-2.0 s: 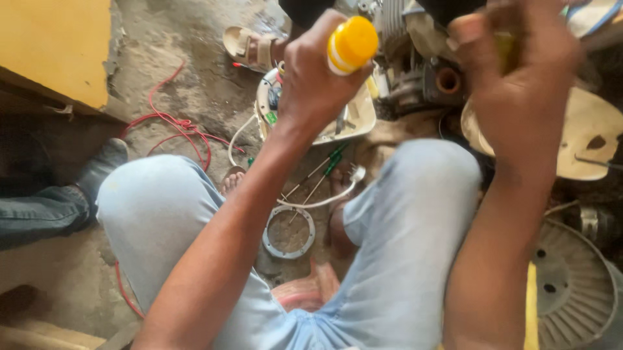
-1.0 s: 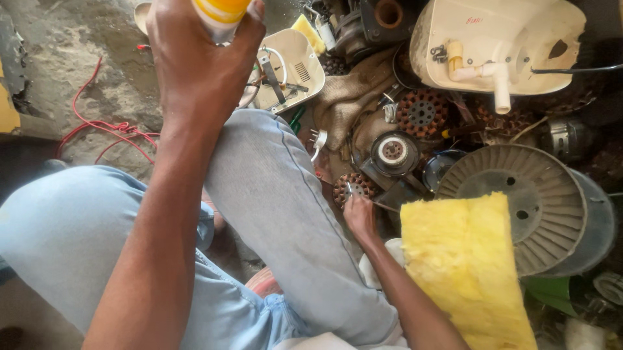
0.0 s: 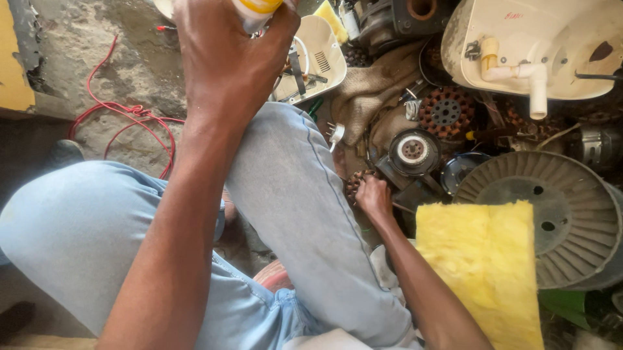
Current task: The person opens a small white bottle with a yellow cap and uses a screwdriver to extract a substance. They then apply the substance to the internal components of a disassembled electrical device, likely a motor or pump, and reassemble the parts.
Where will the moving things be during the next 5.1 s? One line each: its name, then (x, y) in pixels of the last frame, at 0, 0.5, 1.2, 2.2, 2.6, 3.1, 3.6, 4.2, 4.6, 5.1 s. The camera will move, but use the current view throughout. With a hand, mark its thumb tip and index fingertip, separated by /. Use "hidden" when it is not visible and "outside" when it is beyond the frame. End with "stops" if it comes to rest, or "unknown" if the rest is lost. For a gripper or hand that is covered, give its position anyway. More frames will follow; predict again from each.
small white bottle: (254, 13) outside (266, 165) (270, 167) (262, 152) (256, 154) (257, 154) (259, 153) (251, 159) (246, 158)
yellow cap with applicator: (261, 2) outside (276, 169) (273, 161) (263, 149) (257, 154) (258, 152) (261, 151) (254, 157) (233, 165)
heating element assembly with round flange and wires: (259, 79) (259, 79) (259, 79) (246, 57) (269, 56) (262, 60) (255, 62) (232, 60) stops
left hand: (286, 2)/(271, 6) outside (284, 184)/(221, 103) (148, 77)/(143, 56) (170, 48)/(178, 43) (186, 28)/(190, 35) (179, 45)/(180, 50) (171, 51)/(179, 61) (241, 169)/(241, 160) (249, 167)/(238, 148)
right hand: (362, 182)/(364, 185) (373, 180)/(386, 164) (260, 216)/(225, 148) (272, 172)/(270, 156) (263, 158)/(262, 143) (259, 161)/(254, 146) (255, 159)/(254, 143) (256, 159)/(257, 142) (246, 163)/(252, 146) (230, 174)/(233, 158)

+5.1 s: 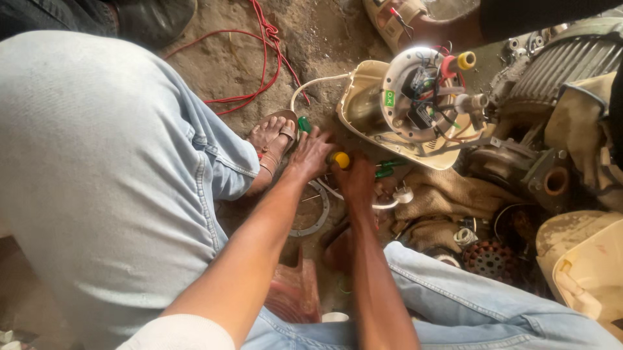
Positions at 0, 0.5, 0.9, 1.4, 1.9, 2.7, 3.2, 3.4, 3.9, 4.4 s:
yellow cap with applicator: (342, 159) (340, 162) (352, 164) (357, 168) (361, 171) (364, 171) (363, 173) (366, 171) (374, 173) (424, 164)
heating element assembly with round flange and wires: (422, 94) (422, 94) (422, 94) (422, 94) (441, 93) (431, 107) (429, 106) (432, 100) (438, 82) (442, 80)
cream plastic housing with steel tank: (407, 119) (407, 119) (407, 119) (407, 119) (407, 119) (407, 119) (413, 129) (415, 129) (416, 123) (420, 125)
left hand: (332, 168)/(339, 147) (329, 169)/(338, 152) (329, 170)/(336, 149) (331, 155)/(342, 123) (517, 134)/(499, 79) (482, 136)/(491, 105) (503, 115)/(510, 93) (504, 106)/(522, 92) (526, 80)/(524, 61) (547, 69)/(537, 55)
right hand: (333, 162)/(346, 154) (331, 170)/(339, 146) (349, 169)/(360, 157) (359, 170)/(366, 165) (359, 170)/(369, 166) (362, 172)/(371, 166) (360, 174)/(369, 168) (365, 172)/(374, 166) (383, 175)/(380, 171) (436, 175)/(428, 164)

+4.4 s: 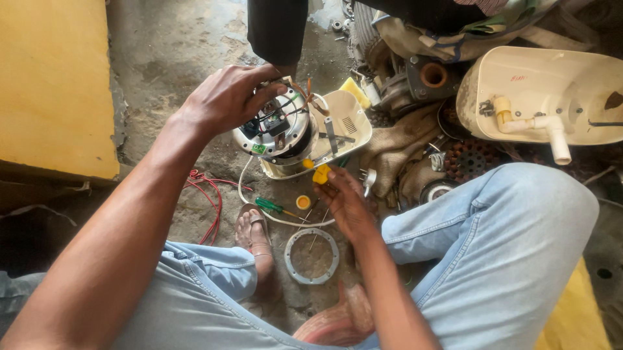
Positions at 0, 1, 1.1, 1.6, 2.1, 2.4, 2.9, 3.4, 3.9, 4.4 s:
yellow cap with applicator: (321, 174) (319, 154) (319, 151) (310, 163) (316, 158) (297, 169) (302, 167) (314, 178) (297, 201) (289, 199)
heating element assembly with round flange and wires: (273, 122) (272, 121) (272, 121) (276, 121) (277, 120) (278, 120) (279, 120) (280, 123) (298, 118) (308, 117)
cream plastic housing with steel tank: (313, 137) (309, 135) (310, 136) (310, 137) (310, 136) (309, 136) (309, 135) (310, 138) (321, 135) (330, 135)
left hand: (282, 89)/(277, 79) (286, 92)/(277, 83) (285, 92)/(278, 83) (287, 90)/(279, 82) (284, 89)/(279, 81) (284, 89)/(278, 81) (285, 91)/(277, 83) (288, 91)/(278, 82) (304, 87)/(299, 74) (311, 90)/(298, 79)
right hand: (332, 175)/(327, 168) (319, 161)/(326, 146) (319, 157)/(327, 143) (308, 172)/(317, 156) (312, 167)/(321, 153) (296, 178)/(305, 162) (300, 175)/(308, 159) (316, 180)/(318, 170) (298, 208)/(297, 191) (289, 206)/(289, 191)

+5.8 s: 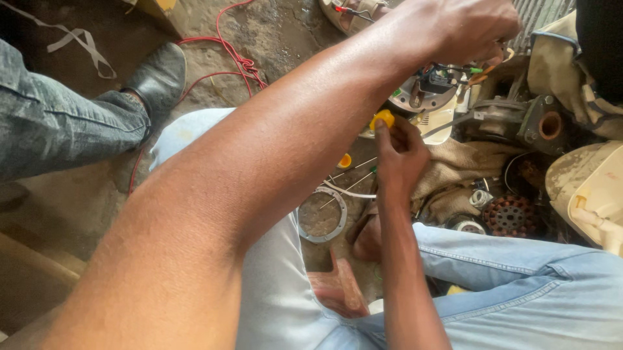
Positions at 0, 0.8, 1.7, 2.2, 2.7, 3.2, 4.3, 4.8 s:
yellow cap with applicator: (383, 121) (410, 135) (425, 155) (513, 107) (450, 93) (461, 91) outside outside
heating element assembly with round flange and wires: (428, 82) (424, 79) (424, 84) (424, 84) (437, 87) (438, 90) (537, 27) (535, 9)
cream plastic housing with steel tank: (414, 115) (408, 110) (396, 114) (395, 112) (393, 119) (393, 120) (386, 116) (386, 116)
left hand: (492, 43)/(479, 41) (498, 51)/(480, 43) (496, 69)/(485, 56) (488, 73)/(474, 59) (482, 82)/(475, 66) (488, 85)/(478, 69) outside outside
right hand: (382, 124)/(393, 118) (403, 138)/(413, 134) (426, 158)/(435, 149) (528, 109)/(522, 99) (456, 100)/(448, 93) (472, 96)/(464, 85) outside outside

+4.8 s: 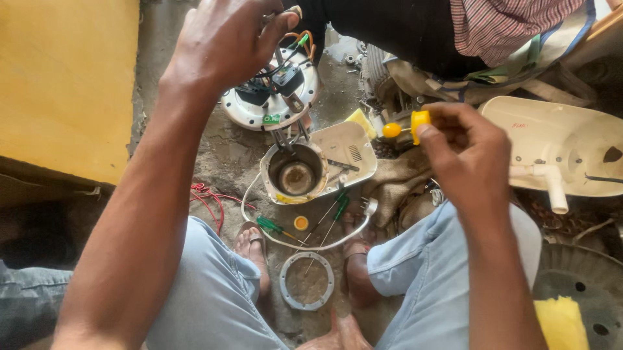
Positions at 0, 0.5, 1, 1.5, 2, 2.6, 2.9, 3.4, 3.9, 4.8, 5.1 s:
yellow cap with applicator: (420, 127) (400, 145) (402, 143) (400, 132) (353, 121) (323, 128) (252, 177) (289, 224) (298, 217) stops
heating element assembly with round flange and wires: (271, 91) (269, 88) (266, 83) (253, 93) (261, 124) (230, 192) (246, 222) hidden hidden (248, 244) (244, 242)
left hand: (286, 18)/(278, 8) (265, 11)/(262, 6) outside/(239, 6) (216, 11)/(214, 33) (177, 62)/(196, 84) (164, 171)/(191, 171) (217, 217)/(226, 199) unknown
right hand: (421, 130)/(423, 110) (407, 145)/(399, 130) (413, 141)/(400, 130) (419, 131)/(400, 124) (365, 114)/(349, 115) (337, 115)/(316, 126) (255, 163)/(248, 177) (290, 219)/(285, 215) (296, 223)/(299, 208) (292, 226)/(287, 210) (295, 224)/(297, 208)

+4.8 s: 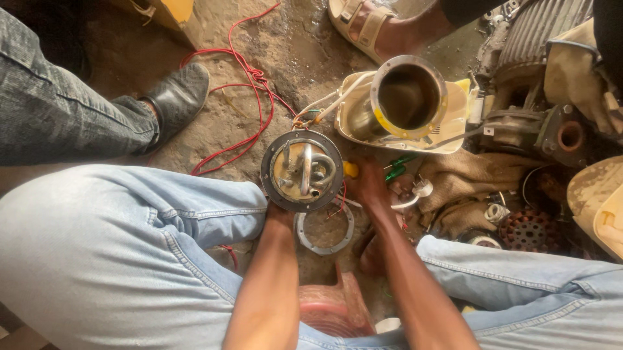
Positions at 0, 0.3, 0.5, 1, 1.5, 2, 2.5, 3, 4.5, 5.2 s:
yellow cap with applicator: (350, 169) (355, 168) (358, 170) (372, 168) (360, 169) (352, 182) (332, 199) (321, 205) (330, 201) (360, 160)
heating element assembly with round flange and wires: (302, 170) (299, 167) (297, 165) (296, 165) (303, 164) (302, 163) (301, 160) (303, 159) (313, 154) (306, 159)
left hand: (299, 168)/(303, 153) (303, 170)/(306, 154) (304, 171)/(306, 155) (307, 177)/(307, 159) (313, 185)/(313, 168) (316, 188)/(313, 169) (316, 194)/(312, 173) (313, 202)/(307, 181) (309, 207)/(298, 183) (341, 187)/(331, 159)
right hand: (346, 175)/(350, 157) (351, 174)/(360, 160) (356, 176)/(366, 162) (379, 172)/(378, 160) (362, 181)/(361, 159) (356, 186)/(356, 166) (337, 208)/(338, 186) (326, 214)/(329, 192) (342, 196)/(343, 193) (356, 168)/(361, 152)

